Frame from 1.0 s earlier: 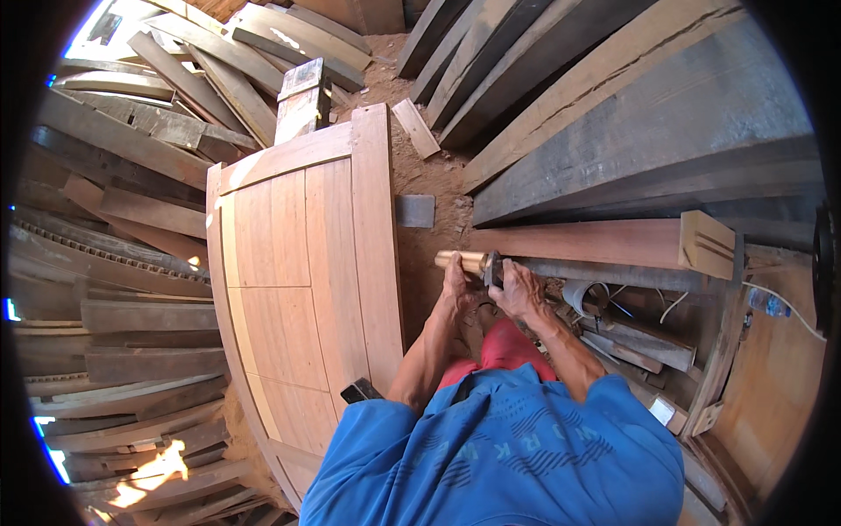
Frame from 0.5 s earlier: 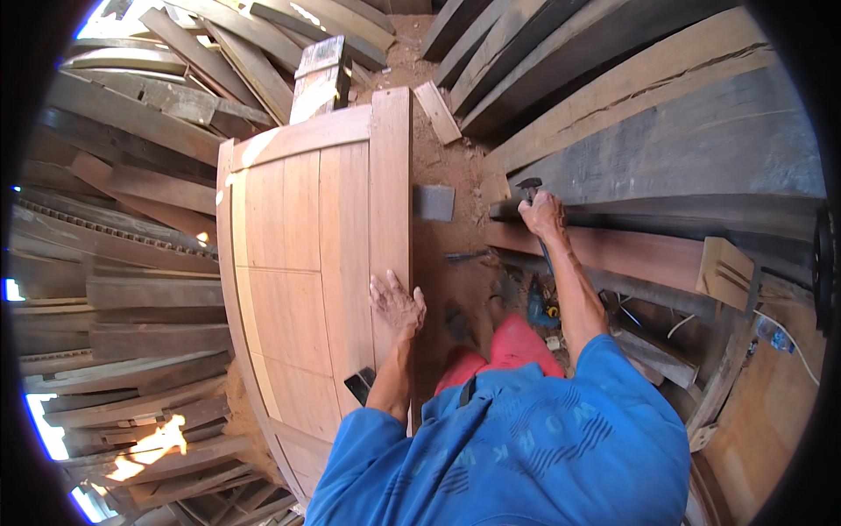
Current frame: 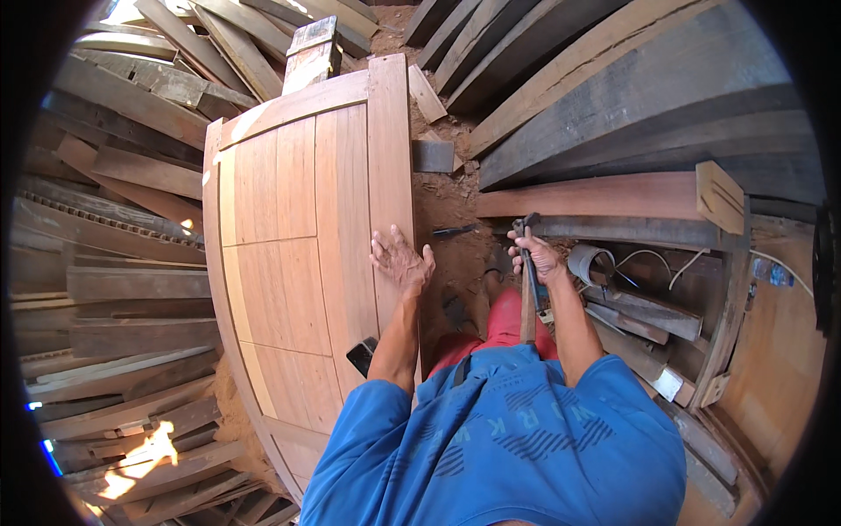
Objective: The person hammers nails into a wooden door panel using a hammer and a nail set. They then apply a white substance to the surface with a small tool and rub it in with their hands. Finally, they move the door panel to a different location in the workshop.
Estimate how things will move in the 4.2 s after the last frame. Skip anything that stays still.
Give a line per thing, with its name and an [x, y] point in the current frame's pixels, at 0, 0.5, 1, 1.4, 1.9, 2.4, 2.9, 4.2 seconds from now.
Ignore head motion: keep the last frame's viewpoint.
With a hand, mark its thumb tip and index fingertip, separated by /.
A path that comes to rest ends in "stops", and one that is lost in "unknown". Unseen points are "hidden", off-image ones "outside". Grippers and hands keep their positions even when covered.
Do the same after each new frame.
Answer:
claw hammer: [528, 272] [509, 303] [544, 318] [569, 289] hidden hidden hidden hidden
small light wooden block: [442, 149] [442, 149] [442, 149] [442, 149] [442, 149] [439, 154] [471, 173] [476, 176]
dark metal chisel: [453, 231] [453, 231] [453, 231] [453, 231] [453, 231] [453, 231] [453, 231] [556, 266]
left hand: [425, 250]/[391, 226] [420, 267]/[392, 240] [408, 279]/[382, 251] [403, 285]/[373, 257] [407, 292]/[374, 263] [419, 300]/[378, 268] [415, 299]/[377, 267] [410, 291]/[378, 260]
right hand: [517, 240]/[511, 235] [498, 284]/[498, 288] [534, 304]/[544, 295] [563, 292]/[571, 278] [474, 247]/[476, 234] [449, 170]/[451, 158] [481, 186]/[478, 175] [554, 291]/[556, 284]

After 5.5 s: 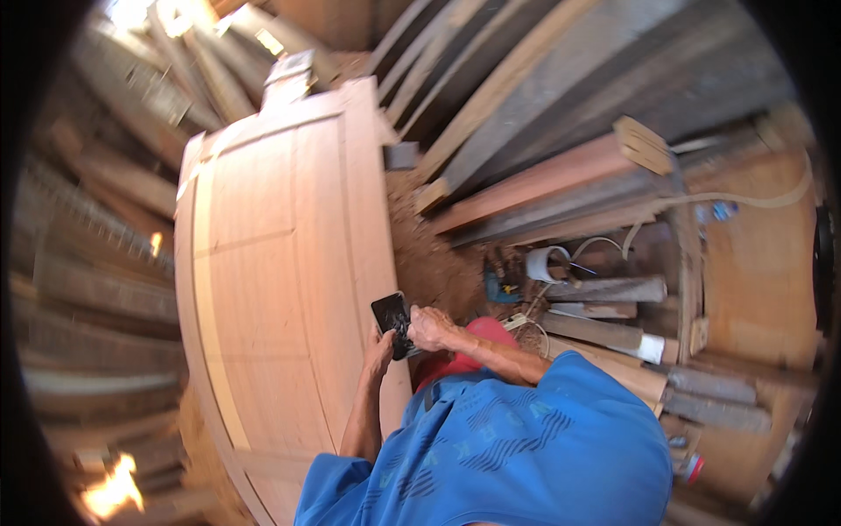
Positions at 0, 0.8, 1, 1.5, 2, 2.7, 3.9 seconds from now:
black smartphone: [393, 323] [618, 325] [674, 316] [703, 301] [707, 297] [707, 297] hidden
left hand: [393, 332]/[390, 318] [499, 289]/[492, 280] [443, 302]/[439, 306] [505, 350]/[494, 346] [486, 328]/[480, 326] [416, 290]/[413, 287] [459, 351]/[449, 338]
right hand: [412, 329]/[419, 320] [589, 328]/[584, 327] [648, 317]/[643, 317] [694, 304]/[687, 301] [600, 328]/[599, 332] [543, 360]/[534, 368] [499, 322]/[497, 330]

